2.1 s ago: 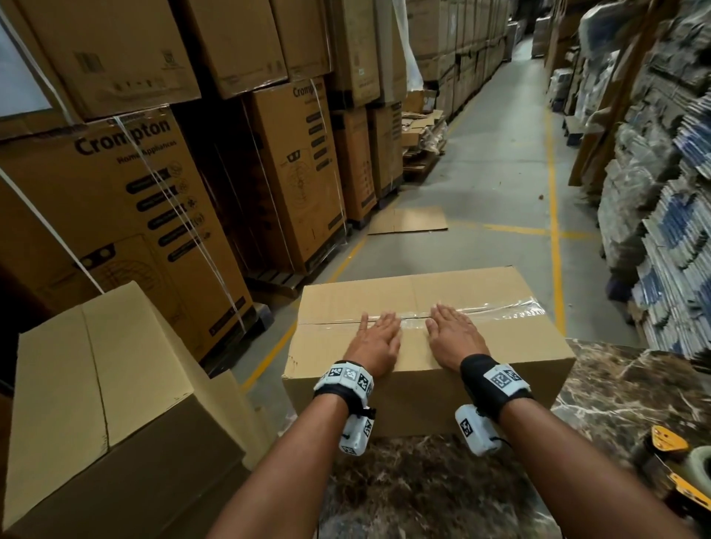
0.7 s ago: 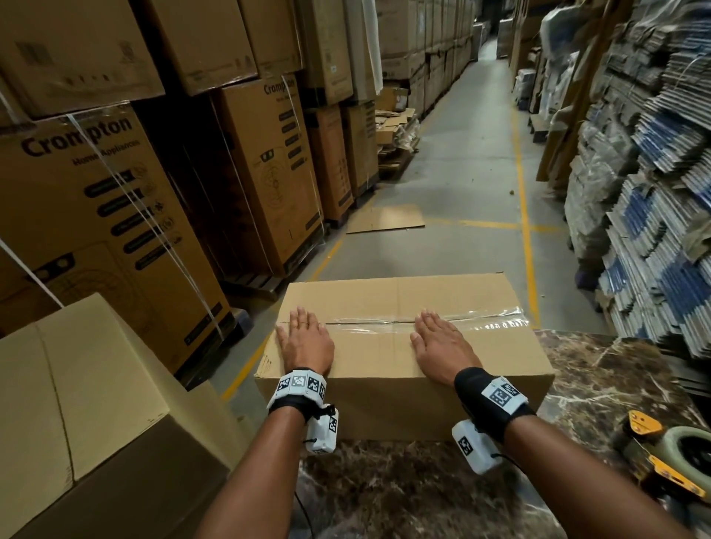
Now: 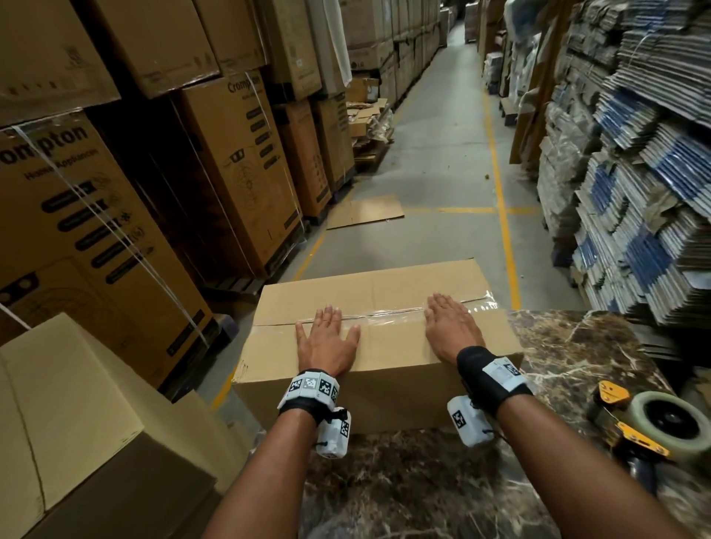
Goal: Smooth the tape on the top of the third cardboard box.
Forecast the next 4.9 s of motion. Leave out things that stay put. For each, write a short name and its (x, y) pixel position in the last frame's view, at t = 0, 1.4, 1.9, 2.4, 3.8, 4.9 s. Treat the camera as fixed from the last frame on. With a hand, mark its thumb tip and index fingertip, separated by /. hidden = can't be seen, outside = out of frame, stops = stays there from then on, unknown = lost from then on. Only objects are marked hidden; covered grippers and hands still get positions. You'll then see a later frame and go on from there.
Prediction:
taped brown cardboard box: (380, 339) (371, 336) (386, 339) (401, 349) (395, 343) (394, 341)
left hand: (355, 324)/(336, 306) (365, 361)/(363, 326) (462, 395)/(409, 335) (430, 413)/(409, 350) (360, 386)/(361, 366) (376, 420)/(361, 371)
right hand: (430, 309)/(433, 292) (453, 370)/(468, 380) (487, 385)/(490, 391) (512, 326)/(508, 314) (401, 395)/(424, 383) (409, 396)/(419, 381)

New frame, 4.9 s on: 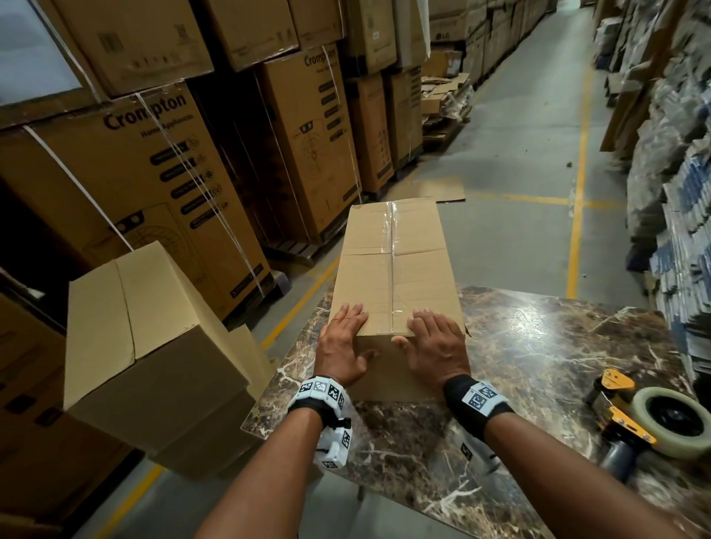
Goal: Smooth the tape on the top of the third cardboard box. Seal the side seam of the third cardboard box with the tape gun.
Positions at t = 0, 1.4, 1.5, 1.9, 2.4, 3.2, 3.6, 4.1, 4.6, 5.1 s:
taped brown cardboard box: (396, 289) (402, 299) (402, 300) (409, 304) (406, 301) (449, 293) (420, 294) stops
orange tape gun with clear tape roll: (644, 420) (649, 417) (640, 412) (659, 430) outside (610, 316) (506, 300) (490, 276) (470, 259) (445, 243)
left hand: (372, 353)/(365, 311) (371, 329)/(364, 315) (370, 330)/(366, 314) (439, 304)/(422, 298) (469, 327)/(451, 302) (468, 351)/(465, 329) (414, 280)/(426, 297) (429, 264)/(434, 273) (399, 260)/(414, 264) (385, 254)/(386, 252)
right hand: (399, 335)/(413, 327) (640, 414)/(641, 460) (632, 410)/(608, 435) (653, 415)/(614, 431) outside/(639, 408) (635, 346)/(572, 373) (526, 325)/(482, 361) (508, 300)/(460, 331) (483, 284)/(441, 314) (461, 268)/(426, 302)

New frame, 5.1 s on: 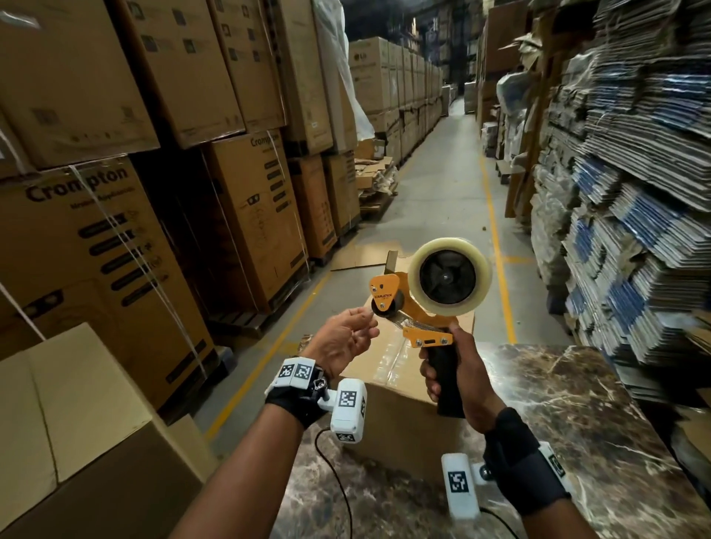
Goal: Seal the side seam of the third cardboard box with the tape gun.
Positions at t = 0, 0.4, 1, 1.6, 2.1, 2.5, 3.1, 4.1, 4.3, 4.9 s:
taped brown cardboard box: (402, 361) (402, 361) (402, 361) (402, 361) (402, 361) (410, 351) (418, 345) (441, 344) (443, 347) (452, 348)
orange tape gun with clear tape roll: (431, 300) (403, 306) (389, 348) (384, 352) (381, 356) (380, 357) (443, 369) (532, 409) (547, 410) (552, 408)
left hand: (370, 315)/(370, 313) (352, 317)/(344, 302) (319, 344)/(316, 330) (324, 354)/(322, 340) (327, 381)/(328, 372) (333, 369)/(332, 378) (340, 355)/(333, 378) (403, 386)/(355, 389) (412, 395)/(360, 386) (433, 397)/(370, 408)
right hand: (451, 322)/(422, 360) (432, 320)/(416, 357) (425, 352)/(429, 389) (418, 351)/(426, 391) (415, 359)/(426, 392) (413, 358)/(429, 399) (482, 375)/(502, 415) (576, 425)/(586, 466) (592, 429)/(599, 476) (573, 404)/(573, 472)

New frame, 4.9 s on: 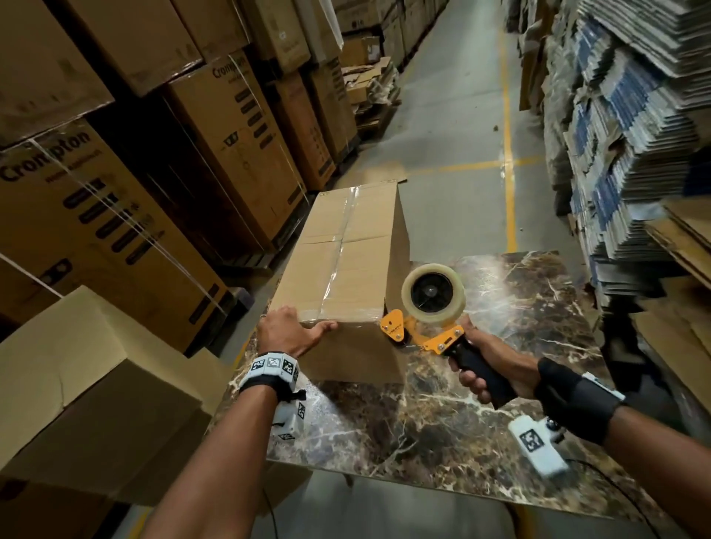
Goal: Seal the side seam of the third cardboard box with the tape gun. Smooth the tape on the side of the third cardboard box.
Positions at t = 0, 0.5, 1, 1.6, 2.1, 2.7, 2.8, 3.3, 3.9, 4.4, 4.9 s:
taped brown cardboard box: (344, 276) (350, 277) (349, 277) (334, 278) (328, 280) (319, 282) stops
orange tape gun with clear tape roll: (433, 319) (489, 319) (516, 330) stops
left hand: (341, 319)/(296, 333) (341, 322)/(291, 335) (340, 323)/(290, 333) (338, 323)/(288, 338) (337, 324)/(292, 336) (310, 323)/(295, 319) (305, 322)/(296, 313) (291, 328)/(298, 310) (329, 335)/(337, 323) (282, 339)/(300, 324) (261, 335)/(265, 330)
right hand: (460, 313)/(456, 369) (508, 322)/(488, 358) (528, 345)/(518, 363) (390, 322)/(389, 299) (368, 333)/(386, 302) (352, 326)/(361, 306) (334, 324)/(338, 315) (373, 322)/(374, 316) stops

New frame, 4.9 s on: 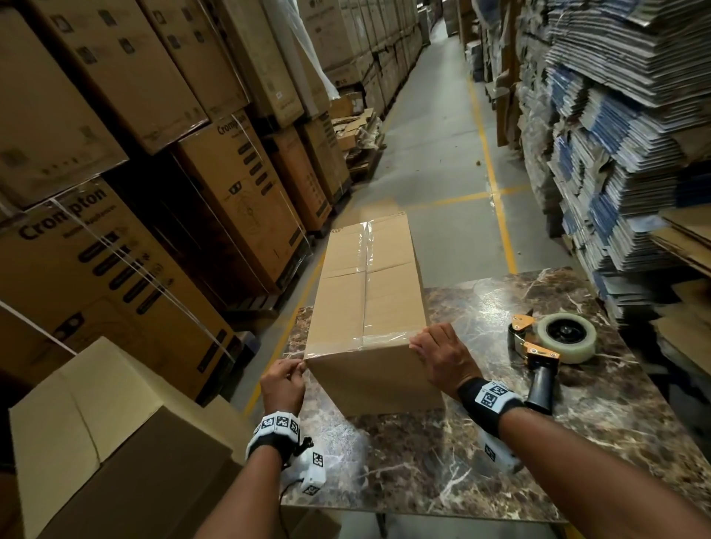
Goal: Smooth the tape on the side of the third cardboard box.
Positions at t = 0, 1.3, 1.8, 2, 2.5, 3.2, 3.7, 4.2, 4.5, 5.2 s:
taped brown cardboard box: (369, 311) (370, 310) (368, 311) (366, 309) (366, 312) (368, 313) (356, 316) (323, 315) (319, 312) (342, 315)
left hand: (300, 369)/(304, 364) (307, 359)/(310, 355) (314, 343)/(311, 352) (315, 350)/(312, 357) (309, 347)/(306, 359) (306, 343)/(305, 358) (299, 343)/(295, 350) (312, 343)/(312, 339) (317, 361)/(301, 332) (272, 373)/(263, 338)
right hand: (416, 341)/(417, 342) (417, 342)/(415, 346) (379, 353)/(378, 343) (342, 365)/(334, 350) (345, 358)/(346, 352) (413, 345)/(409, 340) (414, 346)/(405, 331) (345, 359)/(339, 347) (348, 354)/(330, 318) (337, 370)/(318, 333)

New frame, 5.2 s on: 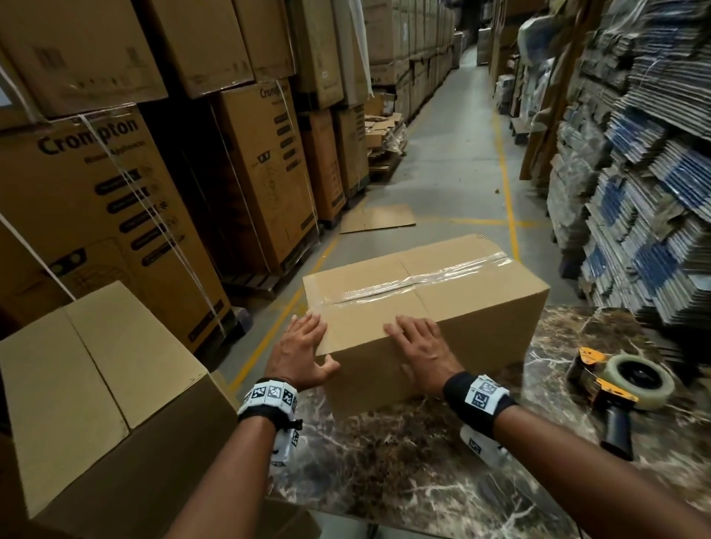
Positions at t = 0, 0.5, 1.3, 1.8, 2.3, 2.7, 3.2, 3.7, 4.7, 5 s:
taped brown cardboard box: (422, 311) (424, 312) (405, 316) (397, 316) (403, 318) (416, 317) (448, 312) (468, 310) (474, 320) (488, 316)
left hand: (336, 359)/(325, 319) (368, 344)/(345, 326) (371, 317)/(351, 307) (369, 308)/(366, 304) (482, 348)/(446, 322) (489, 356)/(448, 323) (465, 365)/(449, 336) (417, 363)/(414, 337) (532, 357)/(489, 320) (527, 359)/(489, 323)
right hand: (403, 369)/(389, 326) (453, 345)/(452, 296) (487, 355)/(509, 318) (469, 377)/(484, 356) (517, 333)/(516, 321) (501, 290)/(507, 285) (518, 304)/(529, 306) (525, 347)/(538, 363) (633, 397)/(631, 418) unknown

